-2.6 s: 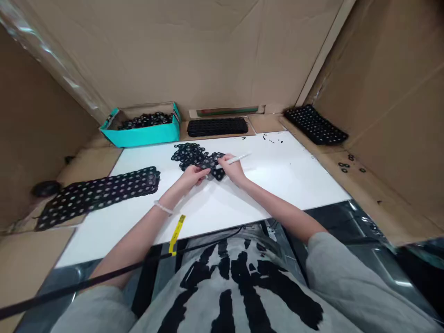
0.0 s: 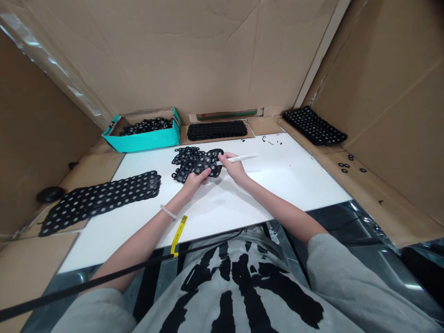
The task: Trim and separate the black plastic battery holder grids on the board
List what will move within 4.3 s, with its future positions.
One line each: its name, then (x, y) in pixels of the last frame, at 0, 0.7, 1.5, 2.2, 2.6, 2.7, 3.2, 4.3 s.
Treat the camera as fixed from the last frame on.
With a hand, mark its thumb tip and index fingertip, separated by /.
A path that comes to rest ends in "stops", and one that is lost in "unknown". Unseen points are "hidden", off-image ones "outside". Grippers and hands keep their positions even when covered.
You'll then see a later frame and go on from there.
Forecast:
white pen-shaped trimming knife: (237, 159) (230, 168) (234, 162) (229, 166) (237, 158) (235, 160) (235, 161) (228, 169)
right hand: (219, 155)/(226, 164) (214, 164)/(222, 172) (217, 160)/(224, 169) (215, 162)/(222, 170) (220, 156)/(226, 164) (218, 158)/(225, 166) (217, 157)/(224, 165) (214, 161)/(222, 169)

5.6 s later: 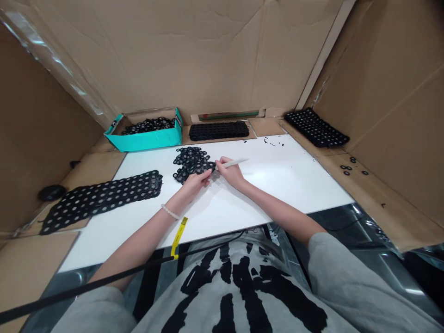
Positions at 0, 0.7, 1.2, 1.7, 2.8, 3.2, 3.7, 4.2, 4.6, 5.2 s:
white pen-shaped trimming knife: (232, 163) (250, 152) (250, 152) hidden (250, 154) (256, 143) (243, 158) (243, 163) (244, 163) (238, 167)
black plastic ring grid: (197, 171) (198, 173) (217, 160) (205, 147) (216, 196) stops
black plastic ring grid: (118, 191) (118, 191) (118, 191) (118, 191) (113, 198) (121, 195) (180, 185) stops
left hand: (213, 171)/(211, 176) (219, 184)/(220, 189) (206, 176)/(206, 157) (184, 174)/(188, 169) (142, 188)/(142, 181) (146, 183)/(147, 181) (220, 172)/(217, 173) (222, 172)/(218, 173) stops
right hand: (217, 161)/(220, 167) (213, 164)/(214, 168) (227, 149)/(221, 151) unknown

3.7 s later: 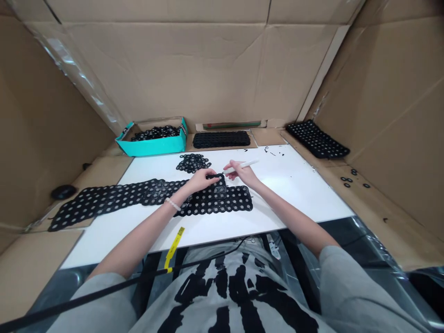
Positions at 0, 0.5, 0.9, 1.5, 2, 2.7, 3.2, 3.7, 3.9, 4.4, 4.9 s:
white pen-shaped trimming knife: (241, 166) (241, 171) (242, 171) (236, 174) (241, 171) (237, 176) (238, 176) (242, 170) (244, 168) (237, 175) (235, 176)
right hand: (229, 162)/(225, 171) (226, 174)/(228, 176) (226, 173)/(228, 176) (225, 174)/(227, 178) (225, 174)/(230, 177) (223, 178)/(227, 181) (223, 176)/(226, 180) (227, 171)/(231, 176) (228, 168)/(230, 172) (222, 176)/(223, 177) (222, 174)/(224, 177)

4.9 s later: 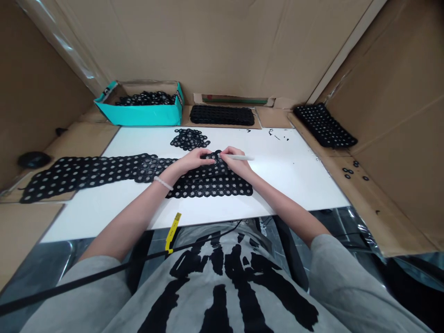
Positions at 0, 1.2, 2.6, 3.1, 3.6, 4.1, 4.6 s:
white pen-shaped trimming knife: (238, 157) (245, 154) (241, 157) (251, 149) (249, 151) (248, 154) (241, 160)
black plastic ring grid: (178, 169) (181, 169) (179, 168) (192, 168) (198, 172) stops
right hand: (222, 155)/(223, 158) (224, 155)/(227, 158) (221, 160)/(224, 164) (232, 155)/(234, 158) (230, 154)/(233, 158) (230, 155)/(232, 159) (226, 157)/(229, 161)

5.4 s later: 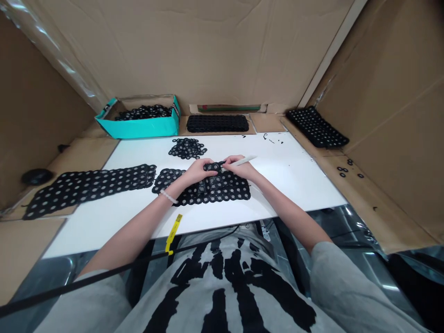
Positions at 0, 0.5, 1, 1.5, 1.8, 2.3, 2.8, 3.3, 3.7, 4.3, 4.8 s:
left hand: (218, 174)/(216, 170) (219, 172)/(217, 168) (217, 170)/(214, 168) (217, 169)/(215, 172) (217, 176)/(214, 170) (216, 175)/(216, 166) (215, 175)/(213, 172) (216, 176)/(206, 177) stops

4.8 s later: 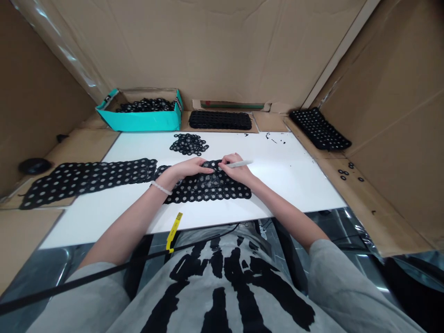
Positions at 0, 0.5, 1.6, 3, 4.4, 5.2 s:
left hand: (215, 173)/(208, 174) (213, 168)/(210, 167) (212, 174)/(216, 164) (212, 171)/(214, 161) (213, 176)/(213, 167) (213, 174)/(215, 163)

